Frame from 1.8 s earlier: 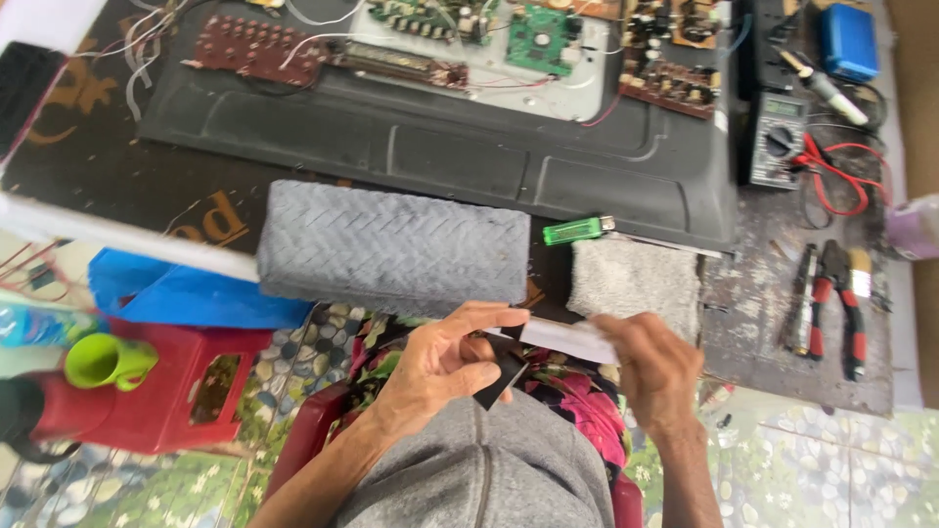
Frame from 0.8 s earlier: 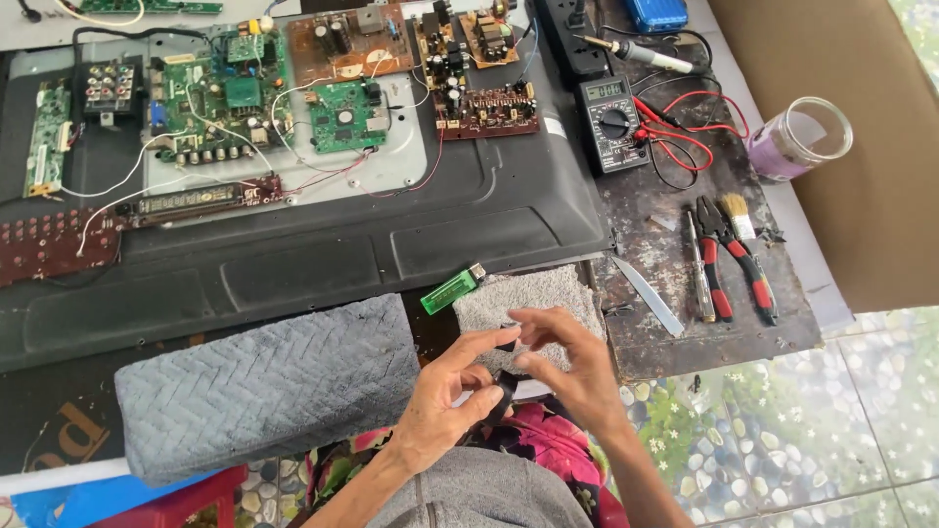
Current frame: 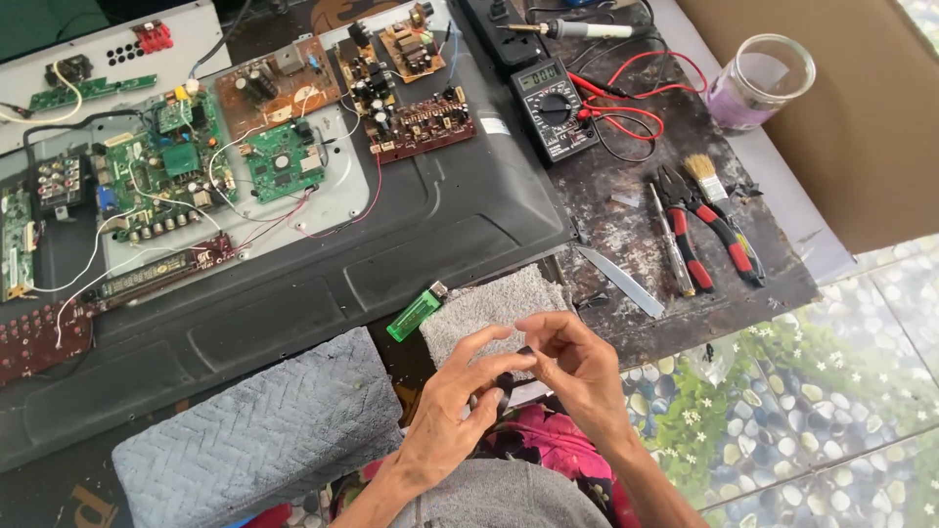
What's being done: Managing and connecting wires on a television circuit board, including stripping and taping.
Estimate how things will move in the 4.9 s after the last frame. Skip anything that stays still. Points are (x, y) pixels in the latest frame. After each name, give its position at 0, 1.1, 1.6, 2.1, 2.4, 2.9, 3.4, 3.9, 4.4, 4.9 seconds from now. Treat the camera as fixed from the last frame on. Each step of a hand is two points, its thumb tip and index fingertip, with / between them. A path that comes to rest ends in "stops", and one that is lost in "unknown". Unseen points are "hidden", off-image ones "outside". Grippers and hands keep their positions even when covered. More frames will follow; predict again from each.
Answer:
black electrical tape roll: (502, 387) (617, 232) stops
small piece of black tape: (524, 353) (464, 219) (264, 107) (230, 119) (231, 115) (207, 158) (239, 153) (250, 202) (268, 189) (265, 174)
left hand: (493, 391)/(530, 362) (437, 195)/(458, 185) (265, 117)/(250, 107) (209, 101)/(219, 98) (231, 114)/(225, 114) (194, 146)/(187, 144) (194, 184)/(200, 173) (226, 208)/(237, 205) (189, 191)/(206, 194) (229, 183)/(223, 186)
right hand: (528, 349)/(521, 330) (484, 217)/(485, 212) (266, 117)/(274, 123) (239, 129)/(254, 119) (217, 122)/(227, 101) (209, 152)/(212, 133) (229, 149)/(237, 136) (245, 198)/(250, 190) (265, 188)/(274, 182) (264, 174)/(276, 168)

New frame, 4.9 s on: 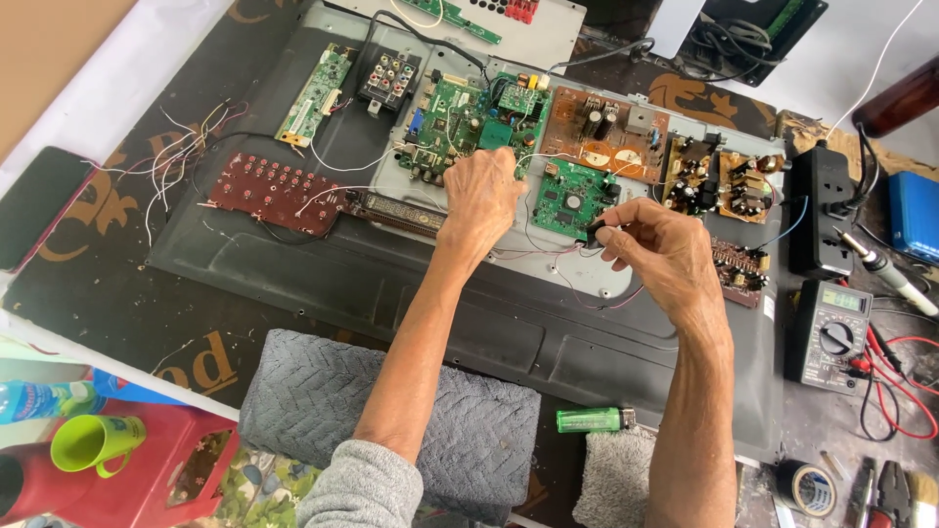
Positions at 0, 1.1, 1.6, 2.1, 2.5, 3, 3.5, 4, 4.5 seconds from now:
small piece of black tape: (594, 232) (603, 231) (613, 222) (567, 230) (580, 222) (581, 224) (589, 220) (606, 205) (611, 201)
thin white wire: (531, 157) (534, 157) (542, 157) (542, 157) (555, 156) (536, 156) (540, 157) (584, 166) (573, 160)
thin black wire: hidden (537, 237) (537, 239) (548, 239) (556, 237) (537, 221) (540, 219) (587, 190) (596, 175)
left hand: (520, 188)/(509, 184) (510, 185)/(511, 178) (518, 230)/(535, 216) (557, 213)/(562, 214) (534, 190)/(545, 194) (503, 195)/(523, 206) (513, 205)/(514, 207) (570, 189)/(573, 190) (548, 166)/(559, 170)
right hand: (599, 234)/(604, 231) (606, 234)/(606, 232) (616, 219)/(610, 217) (568, 224)/(566, 223) (578, 218)/(575, 218) (580, 217)/(577, 218) (587, 214)/(584, 214) (613, 200)/(605, 202) (620, 198)/(612, 199)

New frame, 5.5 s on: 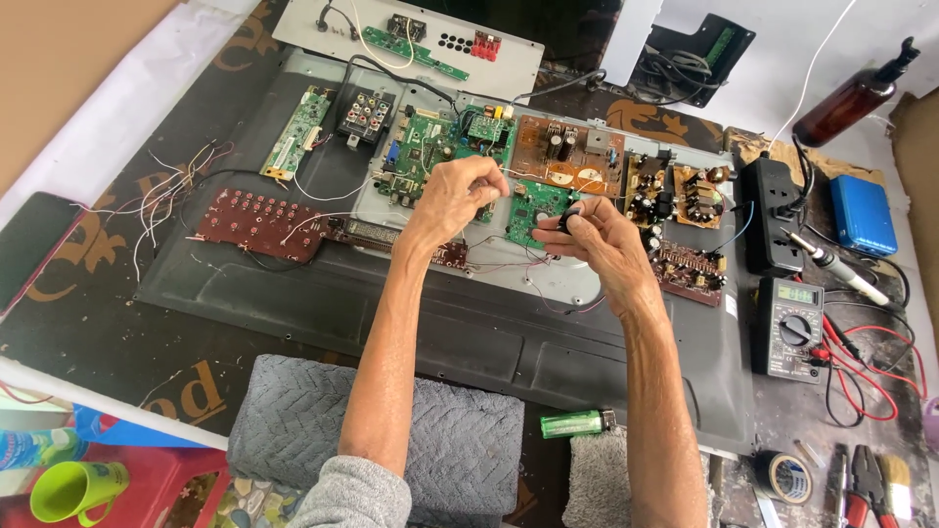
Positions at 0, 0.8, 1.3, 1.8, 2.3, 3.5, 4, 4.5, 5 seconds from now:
small piece of black tape: (568, 219) (561, 220) (574, 208) (583, 209) (601, 239) (590, 254) (580, 230) (575, 238) (575, 244)
thin white wire: (519, 175) (559, 187) (551, 209) (551, 216) (558, 210) stops
thin black wire: hidden hidden (551, 242) (536, 254) (536, 262) (537, 268) stops
left hand: (498, 191)/(507, 194) (542, 193)/(550, 188) (543, 217)/(552, 216) (543, 224)/(544, 221) (543, 224)/(543, 223) (547, 223)/(548, 223) stops
right hand: (572, 215)/(569, 219) (564, 216)/(557, 220) (580, 207)/(577, 210) (587, 207)/(588, 210) (610, 245)/(607, 237) (576, 264)/(576, 247) (584, 238)/(584, 229) (584, 238)/(581, 234) (574, 253)/(574, 240)

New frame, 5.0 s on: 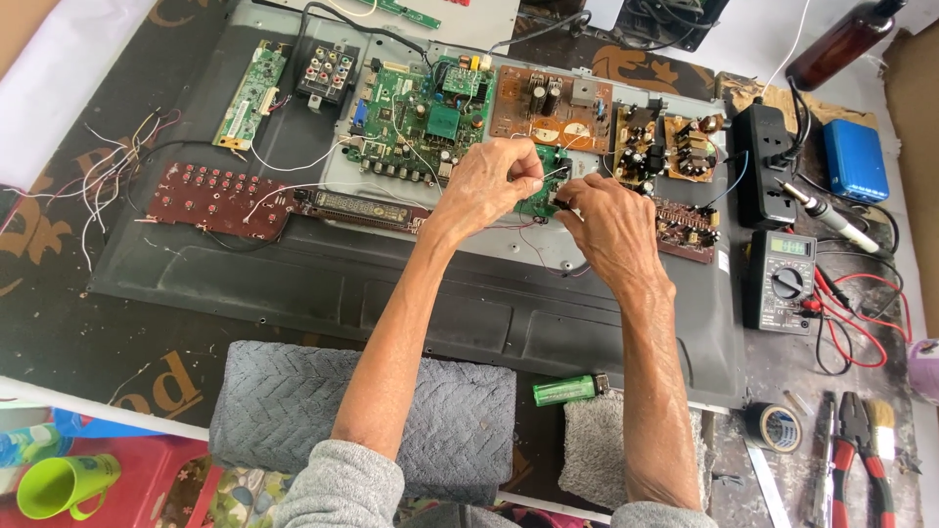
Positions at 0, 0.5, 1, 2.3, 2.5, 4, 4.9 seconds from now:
small piece of black tape: (562, 205) (565, 209) hidden hidden hidden (563, 209) (570, 185)
thin white wire: (550, 173) (555, 173) (550, 166) (549, 160) (552, 161) (557, 154) (558, 152)
left hand: (536, 184)/(537, 185) (544, 186)/(545, 184) (539, 178)/(541, 176) (544, 166)/(546, 160) (547, 169)/(549, 155) (538, 161)/(538, 163) (542, 176)/(542, 179)
right hand: (561, 215)/(561, 201) (565, 184)/(567, 176) (552, 174)/(558, 179) (552, 172)/(553, 170) (549, 175)/(551, 171) (574, 223)/(578, 205) (581, 190)/(581, 185)

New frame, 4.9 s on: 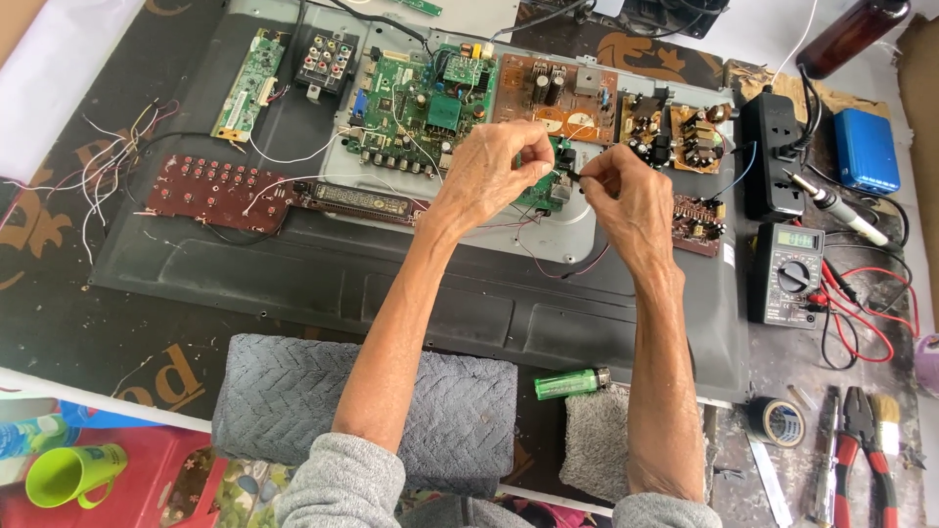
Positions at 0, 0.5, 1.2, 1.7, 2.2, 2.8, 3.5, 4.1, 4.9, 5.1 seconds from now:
small piece of black tape: (574, 176) (564, 148) (577, 145) (568, 147) (560, 150) (557, 151) (553, 170) (556, 158) (568, 174) (563, 182)
thin white wire: (562, 142) (561, 149) (559, 159) (554, 169) (561, 155) (569, 138) (570, 136) stops
right hand: (585, 181)/(585, 176) (572, 155)/(572, 153) (583, 147)/(585, 145) (576, 151)/(576, 150) (567, 159)/(566, 154) (562, 159)/(562, 153) (563, 170)/(565, 153) (568, 157)/(568, 167) (578, 175)/(574, 173) (564, 178)/(569, 173)

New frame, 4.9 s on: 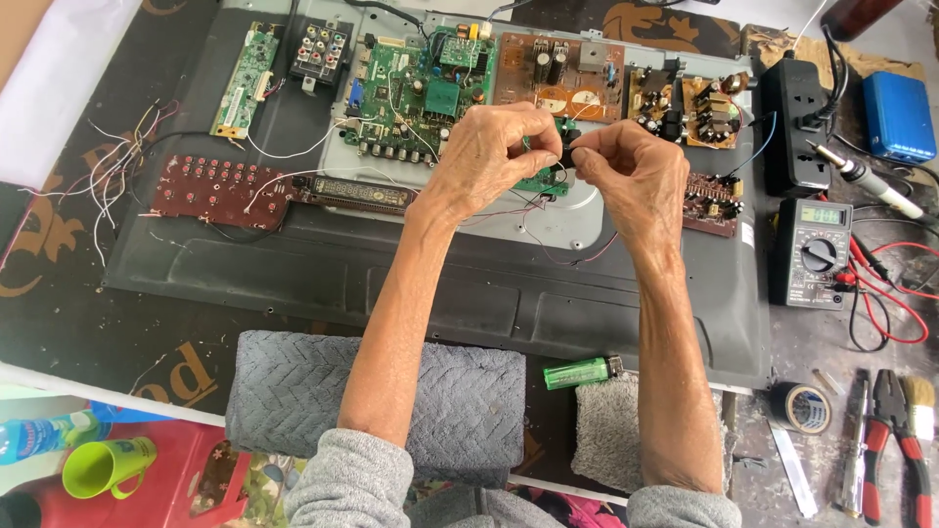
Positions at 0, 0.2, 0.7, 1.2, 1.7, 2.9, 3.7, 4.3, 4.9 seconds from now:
small piece of black tape: (568, 155) (564, 164) (557, 170) (556, 168) (557, 159) (555, 156) (545, 162) (541, 171) (536, 163)
left hand: (556, 154)/(547, 164) (555, 162)/(553, 165) (549, 168)/(546, 169) (545, 156)/(544, 166) (548, 154)/(563, 141) (555, 147)/(544, 154) (536, 150)/(536, 162) (532, 156)/(539, 169) (539, 147)/(533, 163)
right hand: (579, 155)/(574, 154) (565, 159)/(570, 154) (557, 166)/(567, 165) (564, 162)/(564, 176) (565, 164)/(560, 172) (566, 151)/(567, 145) (559, 155)/(557, 149) (561, 166)/(547, 162) (548, 160)/(540, 149)

